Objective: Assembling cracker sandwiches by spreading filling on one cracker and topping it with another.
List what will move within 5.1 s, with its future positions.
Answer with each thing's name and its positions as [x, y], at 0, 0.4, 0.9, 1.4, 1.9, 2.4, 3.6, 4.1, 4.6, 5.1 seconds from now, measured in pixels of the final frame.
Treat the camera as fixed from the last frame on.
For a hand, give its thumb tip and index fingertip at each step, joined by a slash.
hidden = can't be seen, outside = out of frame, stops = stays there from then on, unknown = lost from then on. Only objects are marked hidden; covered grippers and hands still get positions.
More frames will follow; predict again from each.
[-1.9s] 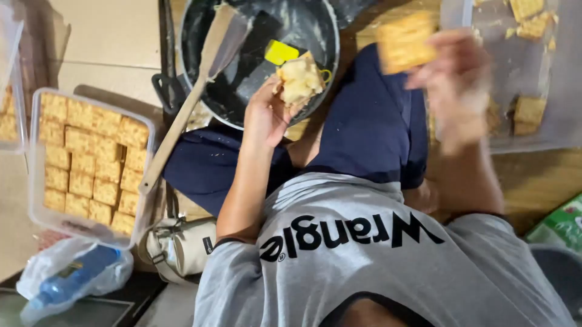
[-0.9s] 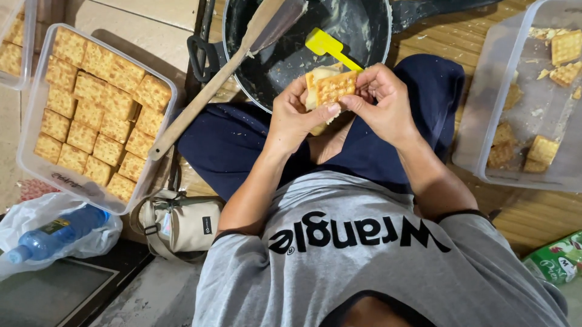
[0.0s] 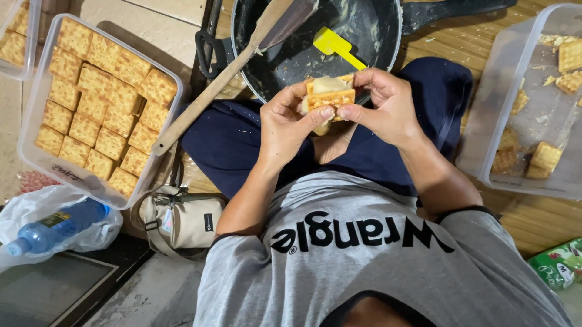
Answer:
plain square cracker: [331, 100] [330, 99] [329, 98] [323, 89] [305, 79] [307, 89] [242, 75] [282, 76] [286, 80] [286, 83]
square cracker spread with filling: [328, 89] [328, 89] [328, 88] [327, 83] [312, 83] [308, 83] [235, 70] [275, 69] [283, 70] [284, 70]
small yellow spatula: [338, 47] [338, 47] [338, 47] [338, 47] [338, 47] [338, 47] [323, 48] [339, 63] [339, 62] [316, 79]
left hand: [335, 113]/[317, 83] [336, 110]/[319, 88] [333, 106]/[319, 86] [319, 88]/[316, 82] [293, 79]/[305, 79] [310, 94]/[305, 87] [248, 82]/[242, 71] [283, 84]/[270, 61] [290, 83]/[276, 65] [288, 90]/[279, 64]
right hand: [336, 114]/[345, 87] [332, 119]/[341, 89] [330, 116]/[341, 88] [342, 94]/[339, 76] [337, 73]/[326, 69] [323, 96]/[323, 83] [346, 71]/[342, 55] [348, 91]/[355, 53] [361, 79]/[349, 64] [322, 88]/[333, 84]

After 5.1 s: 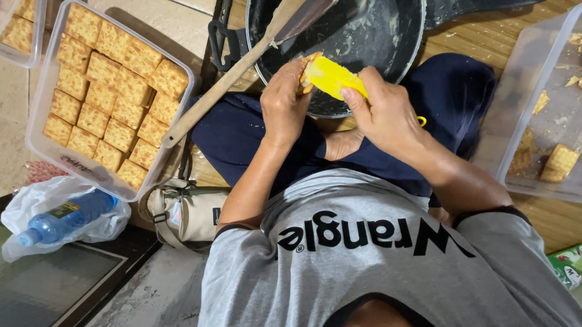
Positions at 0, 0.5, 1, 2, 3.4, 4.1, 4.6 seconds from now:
plain square cracker: [309, 84] [311, 89] [318, 88] [312, 86] [327, 89] [322, 92] [331, 94]
square cracker spread with filling: [307, 71] [306, 80] [311, 79] [307, 79] [321, 79] [317, 85] [326, 86]
small yellow spatula: [344, 83] [344, 80] [355, 70] [355, 72] [421, 81] [365, 81] [374, 78]
left hand: [310, 91]/[303, 65] [313, 91]/[307, 66] [314, 95]/[308, 70] [319, 91]/[306, 69] [338, 97]/[320, 80] [330, 94]/[320, 74] [338, 98]/[324, 86]
right hand: [349, 92]/[361, 88] [348, 90]/[362, 90] [358, 80]/[371, 82] [356, 83]/[369, 85] [429, 85]/[438, 84] [370, 89]/[378, 91] [380, 84]/[390, 84]

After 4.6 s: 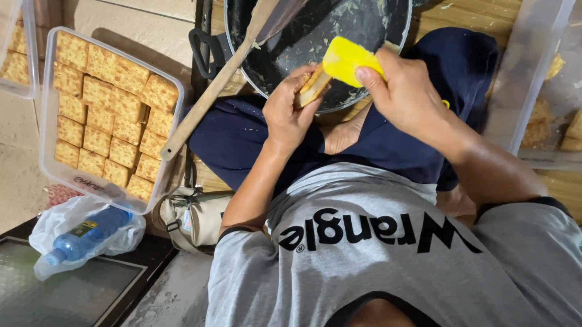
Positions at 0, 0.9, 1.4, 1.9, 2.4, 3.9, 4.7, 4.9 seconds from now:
plain square cracker: [316, 89] [315, 84] [317, 89] [307, 80] [307, 87] [316, 86] [305, 83] [306, 84]
square cracker spread with filling: [309, 82] [309, 76] [312, 80] [299, 72] [302, 80] [312, 79] [298, 75] [301, 77]
small yellow spatula: [358, 66] [362, 70] [384, 41] [415, 42] [343, 70] [358, 69] [373, 53] [353, 68]
left hand: [324, 92]/[306, 83] [323, 87]/[311, 73] [328, 93]/[306, 79] [317, 83]/[301, 64] [318, 87]/[305, 67] [327, 88]/[317, 65] [318, 89]/[295, 59] [315, 88]/[304, 68]
right hand: [366, 72]/[377, 70] [372, 77]/[382, 77] [390, 47]/[403, 50] [422, 50]/[434, 51] [349, 77]/[362, 79] [364, 75]/[382, 76] [379, 61]/[387, 60] [360, 74]/[373, 77]

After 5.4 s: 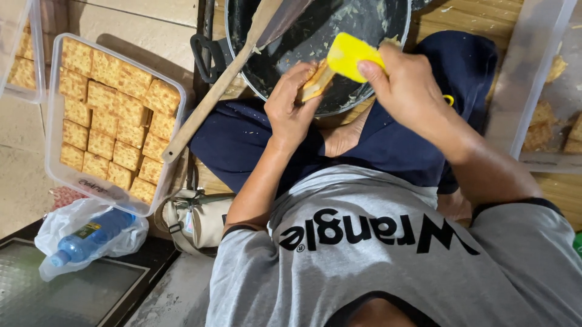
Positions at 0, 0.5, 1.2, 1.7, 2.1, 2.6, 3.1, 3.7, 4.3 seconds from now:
plain square cracker: [319, 84] [305, 84] [307, 86] [290, 81] [285, 65] [239, 88] [153, 145] [161, 143] [170, 142]
square cracker spread with filling: [313, 77] [310, 74] [302, 78] [292, 67] [273, 66] [241, 90] [160, 147] hidden hidden
small yellow spatula: [362, 61] [419, 43] [363, 60] [372, 60] [373, 70] [341, 75] [334, 87] [337, 84] [348, 85]
left hand: [324, 89]/[311, 75] [314, 90]/[298, 64] [318, 93]/[299, 78] [295, 89]/[278, 68] [260, 63]/[273, 53] [223, 103]/[229, 86] [149, 151]/[153, 151] [171, 128]/[174, 132] [244, 95]/[222, 86]
right hand: [368, 65]/[383, 69] [425, 49]/[429, 57] [368, 65]/[379, 69] [380, 66]/[389, 67] [382, 79]/[389, 87] [349, 80]/[351, 88] [340, 88]/[340, 94] [343, 86]/[342, 92] [353, 86]/[354, 98]

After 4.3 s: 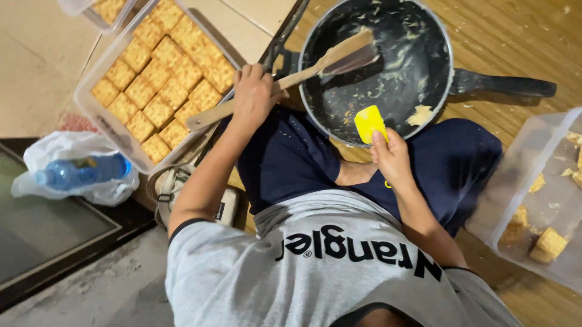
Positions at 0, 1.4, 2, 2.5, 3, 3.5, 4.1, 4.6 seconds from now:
small yellow spatula: [372, 129] [351, 123] [385, 109] [335, 144] [379, 105] [381, 101] [395, 80] [418, 85]
long wooden spatula: [284, 83] [346, 110] [343, 116] [335, 114] [347, 119] [348, 121] [349, 130] [319, 117]
left hand: [282, 101]/[268, 86] [330, 124]/[311, 132] [321, 132]/[320, 148] [313, 123]/[323, 134] [327, 136]/[329, 131] [321, 146]/[319, 134] [322, 151]/[320, 142] [304, 132]/[302, 120]
right hand: [377, 131]/[372, 141] [351, 146]/[359, 127] [398, 125]/[393, 108] [343, 161]/[344, 140] [392, 122]/[385, 100] [396, 116]/[394, 96] [410, 108]/[407, 82] [420, 106]/[428, 103]

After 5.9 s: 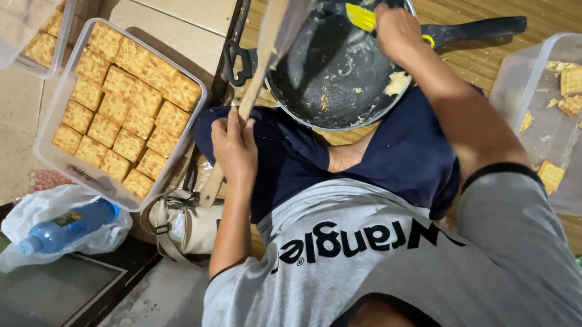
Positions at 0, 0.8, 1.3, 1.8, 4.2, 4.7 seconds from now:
small yellow spatula: [366, 19] hidden hidden [355, 54] hidden hidden
long wooden spatula: [249, 98] [229, 73] [239, 78] [230, 76] [257, 89] [255, 84]
left hand: [248, 123]/[235, 107] [233, 85]/[218, 70] [241, 88]/[226, 74] [234, 87]/[220, 72] [269, 79]/[263, 69] [280, 88]/[256, 60]
right hand: [385, 28]/[386, 21] [338, 59]/[344, 61] unknown

